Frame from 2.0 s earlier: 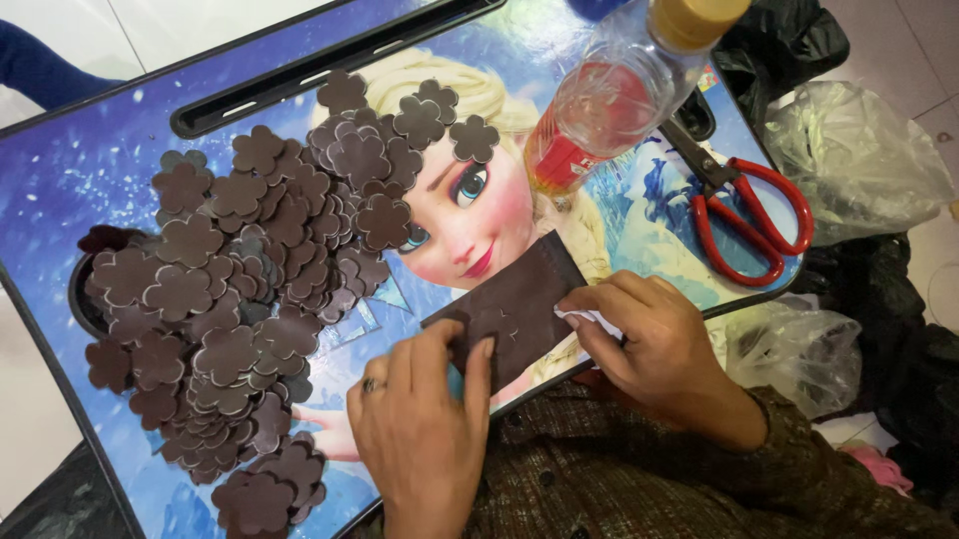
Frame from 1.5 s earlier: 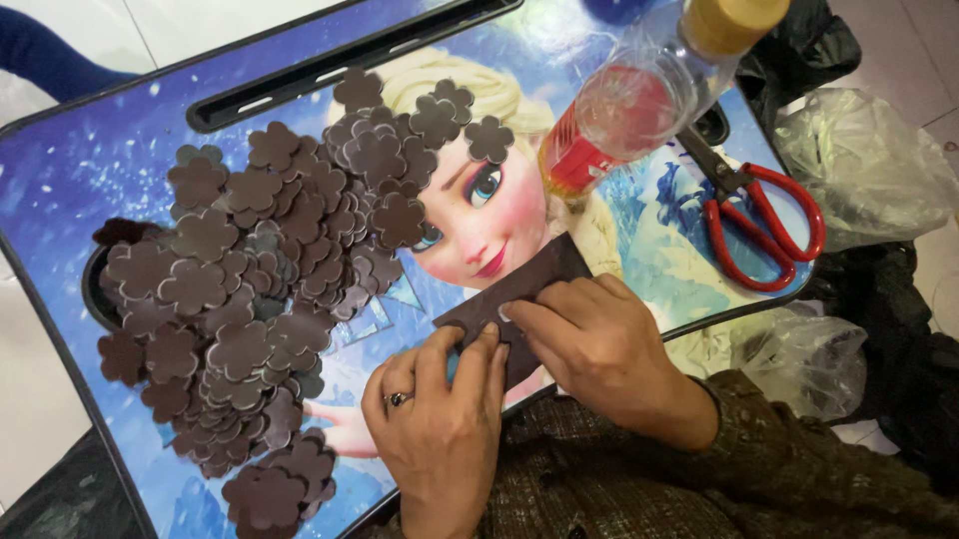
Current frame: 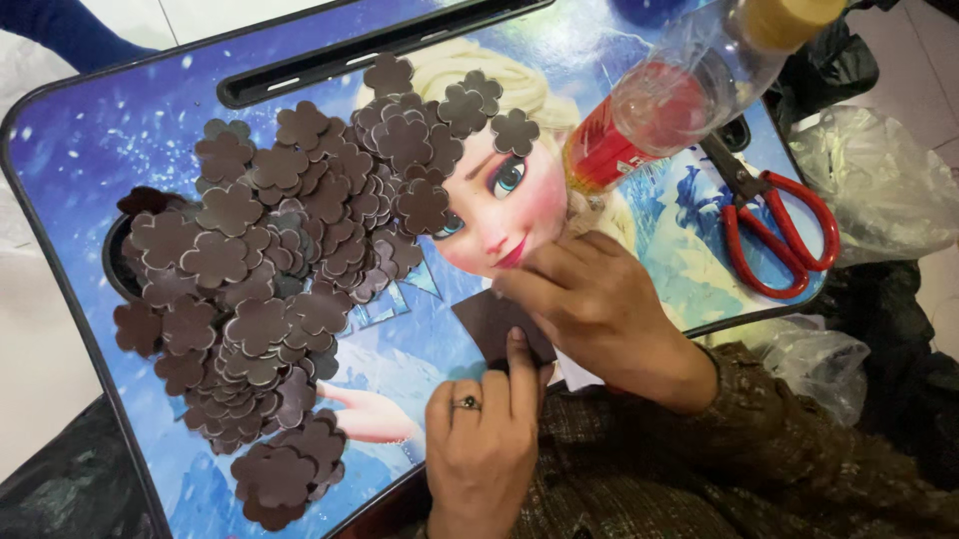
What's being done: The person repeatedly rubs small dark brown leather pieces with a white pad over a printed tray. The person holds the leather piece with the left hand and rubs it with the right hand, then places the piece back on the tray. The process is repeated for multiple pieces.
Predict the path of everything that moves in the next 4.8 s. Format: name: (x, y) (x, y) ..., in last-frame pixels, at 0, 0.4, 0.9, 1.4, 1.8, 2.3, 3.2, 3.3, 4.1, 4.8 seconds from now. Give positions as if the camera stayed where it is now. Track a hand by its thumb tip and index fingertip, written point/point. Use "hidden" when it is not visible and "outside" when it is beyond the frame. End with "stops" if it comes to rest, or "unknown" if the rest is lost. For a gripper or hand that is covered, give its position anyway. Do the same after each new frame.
small white cloth pad: (572, 370) (574, 380) (588, 344) (587, 342) (592, 328) (773, 126) (734, 187) (721, 191) (775, 110) (525, 302)
plastic bottle with red label and yellow cap: (667, 97) (667, 97) (667, 97) (667, 97) (667, 97) (667, 97) (687, 150) (668, 162) (653, 75) (653, 75)
brown leather flower cutout: (517, 335) (512, 335) (525, 319) (515, 309) (316, 438) hidden hidden hidden (302, 434) (302, 434)
brown leather flower cutout: (421, 205) (421, 205) (421, 205) (421, 205) (421, 205) (421, 216) (422, 219) (419, 220) (490, 300) (505, 316)
left hand: (542, 367)/(511, 330) (538, 365)/(511, 329) (532, 343)/(510, 309) (527, 324)/(513, 319) (315, 418)/(290, 416) (425, 250)/(389, 210) (430, 248)/(388, 194) (430, 248)/(388, 195) (502, 332)/(459, 284) (520, 348)/(505, 319)
right hand: (529, 319)/(504, 284) (532, 327)/(508, 305) (575, 275)/(569, 260) (572, 273)/(566, 260) (579, 281)/(576, 263) (819, 60)/(829, 36) (810, 97)/(759, 90) (799, 105)/(757, 97) (815, 97)/(858, 47) (543, 312)/(523, 289)

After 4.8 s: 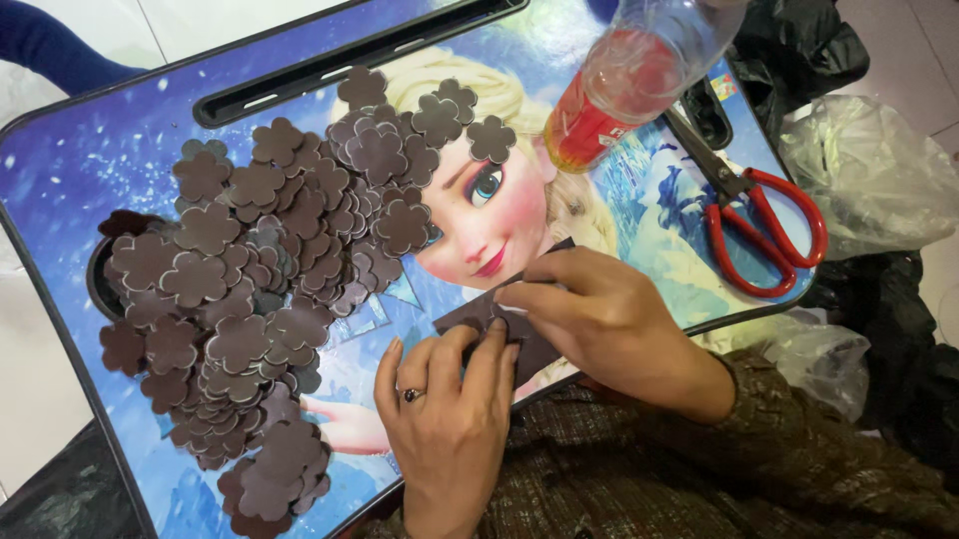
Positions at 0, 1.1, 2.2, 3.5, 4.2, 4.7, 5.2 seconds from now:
small white cloth pad: (512, 307) (536, 343) (560, 333) (516, 360) (514, 349) (527, 351) (548, 337)
brown leather flower cutout: (491, 323) (508, 332) (516, 319) (507, 331) stops
left hand: (511, 353)/(494, 325) (501, 344)/(492, 325) (500, 339)/(494, 291) (500, 312)/(478, 280) (502, 315)/(489, 288) (502, 315)/(488, 301) (498, 318)/(490, 301)
right hand: (532, 316)/(510, 295) (548, 352)/(529, 325) (568, 340)/(554, 321) (536, 371)/(516, 345) (530, 359)/(513, 332) (535, 359)/(520, 334) (555, 339)/(543, 319)

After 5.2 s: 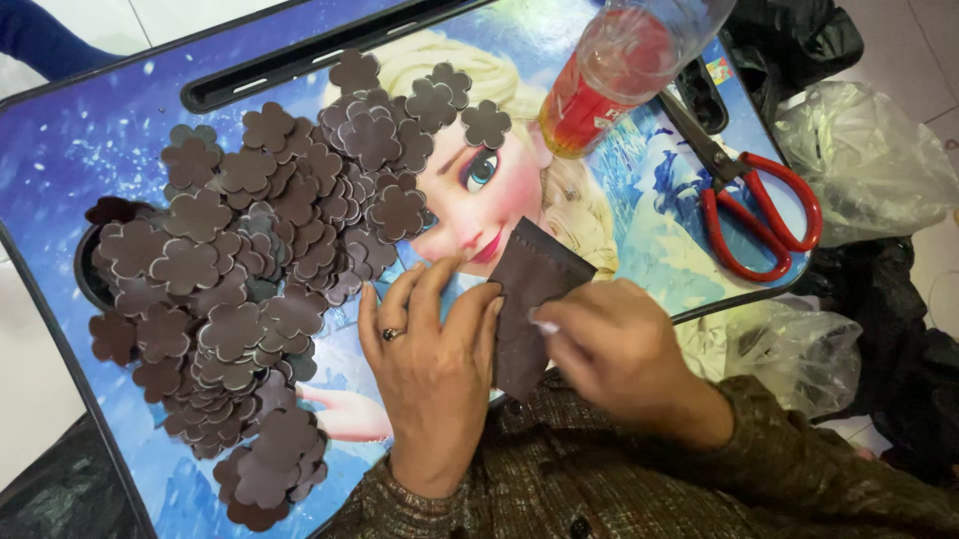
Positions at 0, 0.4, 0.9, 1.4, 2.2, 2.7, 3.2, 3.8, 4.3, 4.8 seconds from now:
small white cloth pad: (544, 325) (571, 298) (581, 303) (498, 320) (502, 298) (568, 338) (529, 313) (530, 311) (549, 327) (574, 314)
rectangular dark brown leather piece: (526, 302) (521, 302) (511, 294) (498, 292) stops
brown leather flower cutout: (509, 317) (500, 330) (491, 327) (495, 326) (503, 317) (516, 315) (513, 315) (513, 315) (508, 305) (481, 316)
left hand: (495, 307)/(486, 289) (520, 349)/(491, 320) (504, 331)/(490, 327) (511, 339)/(493, 334) (518, 341)/(498, 341) (516, 339)/(501, 309) (516, 336)/(501, 304) (519, 340)/(503, 307) (517, 339)/(514, 288) (497, 318)/(483, 314)
right hand: (552, 327)/(539, 307) (569, 304)/(561, 285) (570, 300)/(561, 279) (520, 328)/(503, 305) (517, 301)/(500, 282) (543, 297)/(529, 283) (542, 319)/(527, 296) (544, 319)/(527, 296) (557, 339)/(541, 316) (573, 321)/(560, 303)

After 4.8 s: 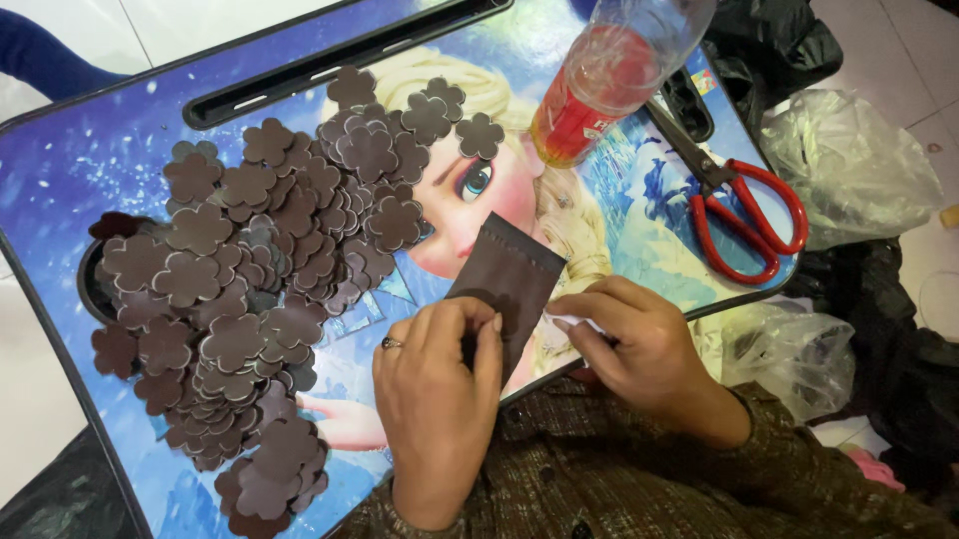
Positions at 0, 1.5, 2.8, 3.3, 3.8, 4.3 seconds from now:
small white cloth pad: (571, 319) (518, 347) (505, 348) (512, 347) (512, 344) (506, 380)
rectangular dark brown leather piece: (499, 296) (492, 302) (488, 304) (488, 313) stops
left hand: (495, 324)/(481, 321) (480, 328)/(473, 310) (478, 328)/(473, 308) (482, 326)/(476, 311) (479, 328)/(476, 302) (468, 342)/(469, 303)
right hand: (570, 326)/(557, 308) (540, 371)/(519, 345) (525, 382)/(500, 354) (527, 370)/(507, 345) (526, 359)/(503, 337) (522, 387)/(501, 369)

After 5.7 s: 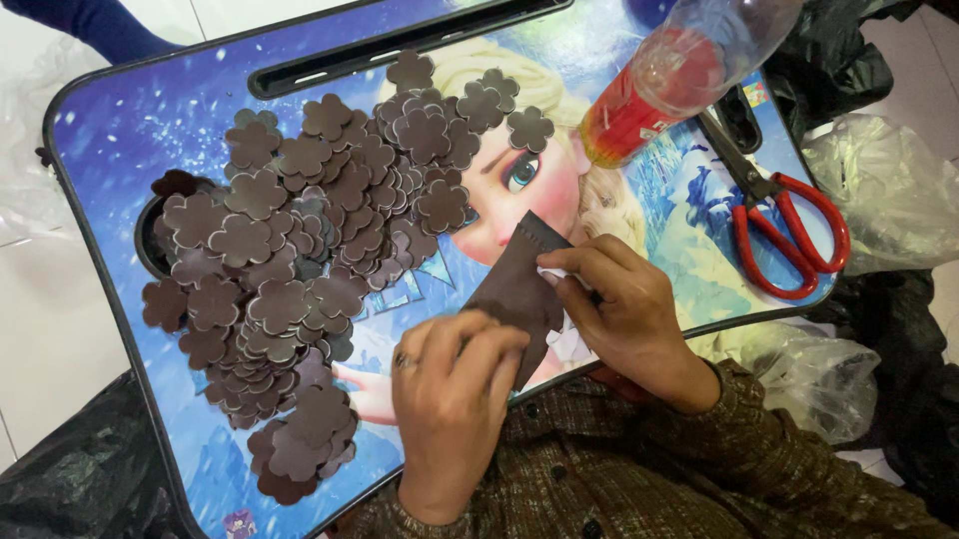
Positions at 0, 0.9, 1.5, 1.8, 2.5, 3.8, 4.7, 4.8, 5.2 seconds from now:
small white cloth pad: (553, 273) (718, 190) (767, 16) (789, 55) (783, 162) (573, 266) (508, 296) (517, 265) (503, 300)
plastic bottle with red label and yellow cap: (674, 75) (674, 75) (674, 75) (682, 86) (700, 141) (696, 85) stops
brown leather flower cutout: (502, 329) (267, 418) hidden hidden hidden (323, 418) stops
brown leather flower cutout: (444, 205) (444, 205) (444, 205) (444, 205) (448, 212) (528, 290) (520, 302) stops
left hand: (518, 350)/(514, 335) (277, 417)/(258, 402) (427, 278)/(411, 256) (433, 273)/(413, 249) (440, 243)/(409, 196) (506, 346)/(491, 310) (533, 347)/(510, 315) stops
right hand: (563, 279)/(550, 257) (734, 166)/(739, 144) outside (750, 30)/outside (862, 88)/(848, 101) (580, 284)/(573, 252) (527, 296)/(511, 278) (534, 279)/(520, 260) (518, 300)/(501, 276)

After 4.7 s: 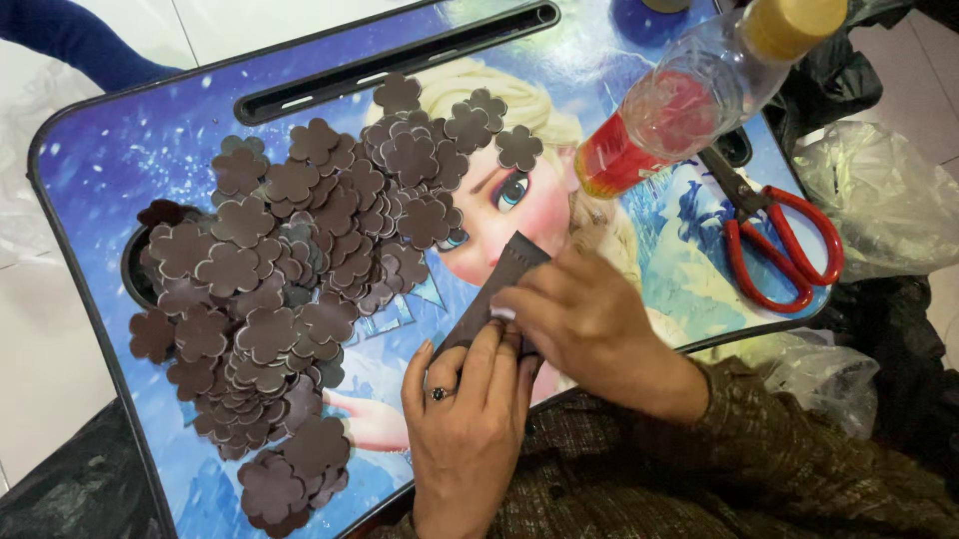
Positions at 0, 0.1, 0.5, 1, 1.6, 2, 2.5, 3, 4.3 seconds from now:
small white cloth pad: (502, 311) (511, 280) (497, 317) (541, 276) (529, 293) (528, 313) (543, 323) (539, 326) (817, 179)
brown leather flower cutout: (512, 322) (515, 315) (512, 320) (521, 312) (521, 314) (517, 313) (519, 314) (520, 313) (514, 299)
left hand: (529, 363)/(505, 331) (530, 364)/(506, 328) (526, 362)/(506, 329) (528, 361)/(507, 320) (527, 360)/(508, 316) (526, 360)/(505, 316) (526, 362)/(504, 317) (525, 360)/(506, 319) (514, 325)/(498, 284)
right hand: (521, 311)/(504, 294) (529, 294)/(514, 276) (512, 316)/(495, 293) (551, 281)/(537, 269) (551, 307)/(533, 285) (541, 329)/(526, 305) (554, 333)/(543, 316) (549, 332)/(540, 314) (771, 154)/(788, 131)

